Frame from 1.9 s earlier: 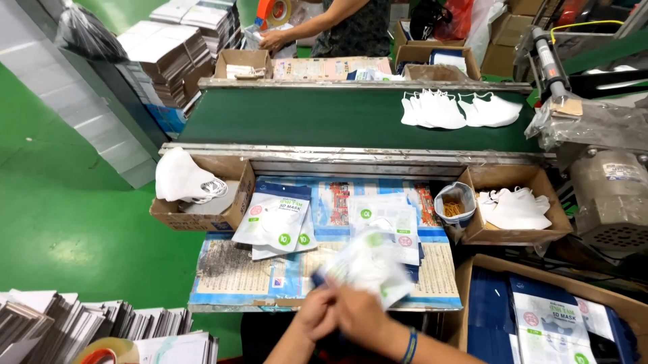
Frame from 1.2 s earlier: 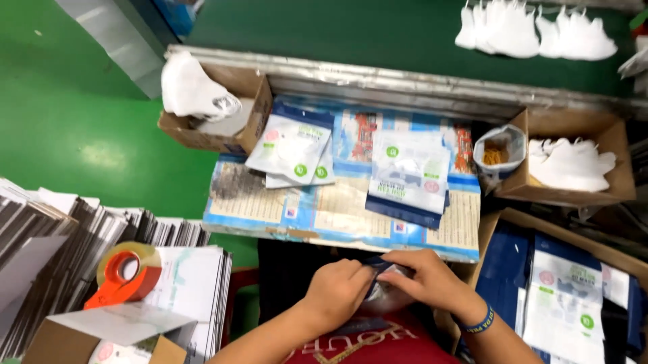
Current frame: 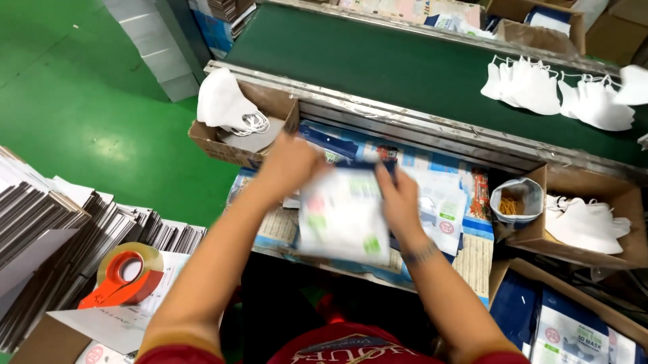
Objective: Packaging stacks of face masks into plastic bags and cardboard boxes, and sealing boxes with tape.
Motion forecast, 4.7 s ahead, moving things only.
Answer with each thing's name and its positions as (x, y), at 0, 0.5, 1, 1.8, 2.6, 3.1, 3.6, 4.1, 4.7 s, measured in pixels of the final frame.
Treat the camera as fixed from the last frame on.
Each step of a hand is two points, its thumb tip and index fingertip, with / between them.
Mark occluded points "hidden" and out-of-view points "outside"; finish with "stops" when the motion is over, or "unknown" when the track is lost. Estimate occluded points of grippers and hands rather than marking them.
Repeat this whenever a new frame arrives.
white and navy plastic mask bag: (344, 212) (322, 130) (321, 135) stops
stack of white face masks: (521, 86) (521, 86) (459, 43) (391, 188) (364, 251) (378, 285) (423, 298) (411, 250) (367, 246)
left hand: (326, 166)/(315, 162) (334, 160)/(330, 131) (408, 99)/(389, 78) (363, 215)/(359, 182) (350, 247)/(351, 226) (354, 266)/(362, 258) (409, 300)/(412, 287) (398, 240)/(407, 230) (382, 225)/(381, 219)
right hand: (379, 170)/(380, 183) (460, 99)/(489, 76) (451, 92)/(466, 80) (395, 221)/(395, 179) (363, 252)/(368, 233) (421, 250)/(421, 236) (433, 245)/(433, 233) (432, 222)/(424, 216) (390, 225)/(392, 203)

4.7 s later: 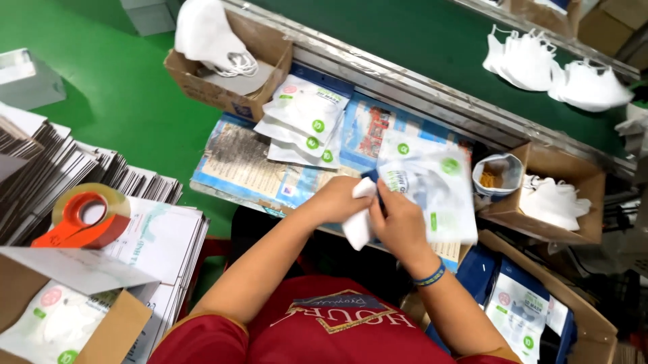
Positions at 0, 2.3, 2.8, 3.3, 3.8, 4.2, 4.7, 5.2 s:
white and navy plastic mask bag: (427, 192) hidden hidden (352, 209) (315, 103) (322, 103) stops
stack of white face masks: (521, 61) (521, 61) (521, 61) (521, 61) (521, 61) (521, 61) outside (356, 195)
left hand: (368, 201)/(367, 196) (354, 242)/(347, 241) (336, 232)/(333, 227) (326, 178)/(323, 175) (336, 117)/(335, 85) (434, 18)/(415, 3) (464, 36)/(454, 11) (323, 202)/(329, 176)

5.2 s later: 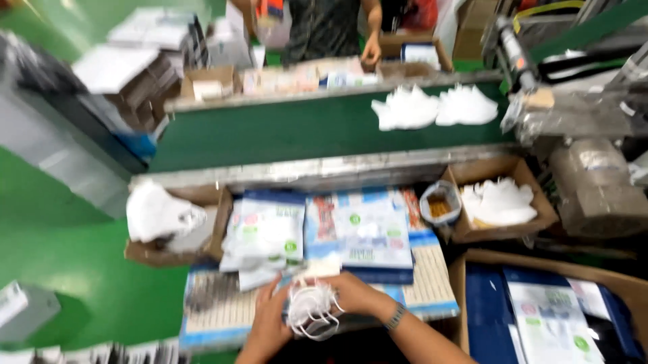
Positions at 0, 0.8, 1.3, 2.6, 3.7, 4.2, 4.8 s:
white and navy plastic mask bag: (375, 239) (375, 239) (367, 248) (391, 255) (374, 336) (367, 334) (267, 208)
pile of filled mask bags: (258, 271) (258, 271) (258, 271) (258, 271) (258, 271) (258, 271) (266, 231)
stack of white face masks: (312, 305) (316, 333) (352, 346) (320, 308) hidden hidden hidden
left hand: (300, 312)/(294, 284) (305, 355)/(306, 312) (340, 333)/(344, 301) (328, 280)/(330, 268) outside/(357, 363) (340, 332)/(329, 329) (247, 202)/(209, 181)
right hand: (320, 311)/(308, 289) (324, 339)/(315, 315) (384, 291)/(378, 278) (341, 282)/(339, 261) (371, 341)/(369, 336) (378, 312)/(370, 308) (270, 196)/(297, 177)

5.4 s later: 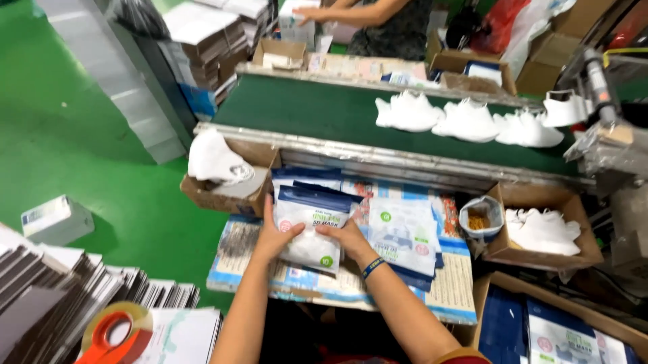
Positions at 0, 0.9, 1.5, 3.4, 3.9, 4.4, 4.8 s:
white and navy plastic mask bag: (312, 229) (293, 270) outside hidden hidden hidden hidden
pile of filled mask bags: (308, 217) (283, 247) outside hidden hidden hidden hidden
left hand: (302, 226)/(268, 196) (283, 289)/(262, 254) outside outside outside outside outside
right hand: (320, 228)/(321, 217) (307, 291)/(300, 257) outside/(224, 363) outside outside (151, 340)/(131, 328) (129, 348)/(139, 326)

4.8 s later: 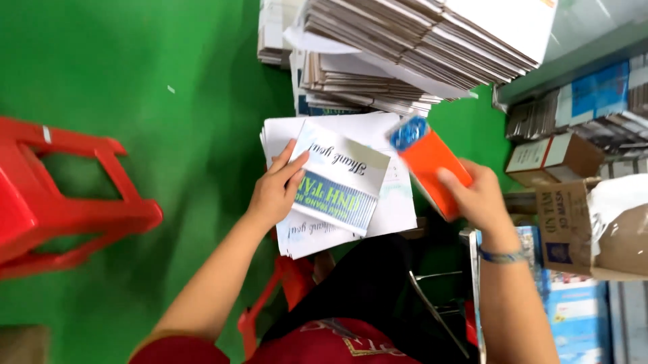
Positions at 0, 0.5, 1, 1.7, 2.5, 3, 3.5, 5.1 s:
orange tape dispenser: (430, 165) (373, 190) (368, 186) (349, 184) (389, 190) (419, 214) (403, 129) (427, 126)
white printed cardboard box: (334, 179) (312, 198) (312, 186) (316, 182) (319, 179) (330, 180) (329, 176) hidden
left hand: (302, 171)/(307, 153) (319, 144)/(319, 142) (301, 138)/(306, 142) (292, 142)/(291, 148) (301, 141)/(295, 109) (294, 148)/(291, 117) (295, 164)/(294, 134) unknown
right hand: (428, 173)/(432, 162) (387, 184)/(387, 182) (379, 181)/(385, 184) (343, 163)/(380, 180) (385, 177)/(412, 190) (420, 195)/(429, 211) (389, 150)/(402, 139) outside

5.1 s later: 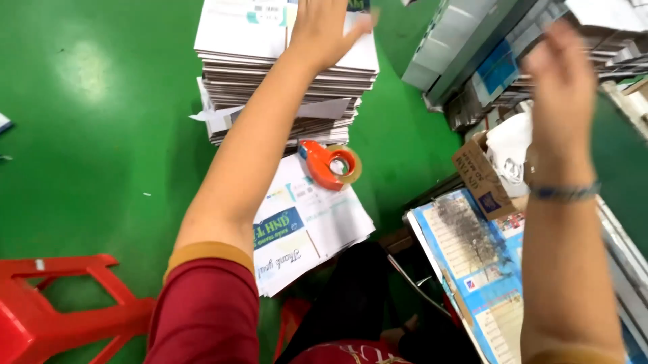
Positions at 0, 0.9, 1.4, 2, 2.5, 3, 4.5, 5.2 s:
orange tape dispenser: (329, 165) (329, 165) (329, 165) (329, 165) (329, 165) (329, 165) (373, 193) (324, 242)
white printed cardboard box: hidden (290, 198) (275, 255) (317, 221) (321, 228) (304, 229) (324, 252) (276, 235)
right hand: (526, 65)/(537, 34) (330, 237)/(322, 191) (308, 274)/(294, 241) (345, 195)/(351, 167) (359, 195)/(354, 171) (335, 213)/(319, 182) (371, 208)/(384, 196) (348, 230)/(347, 231)

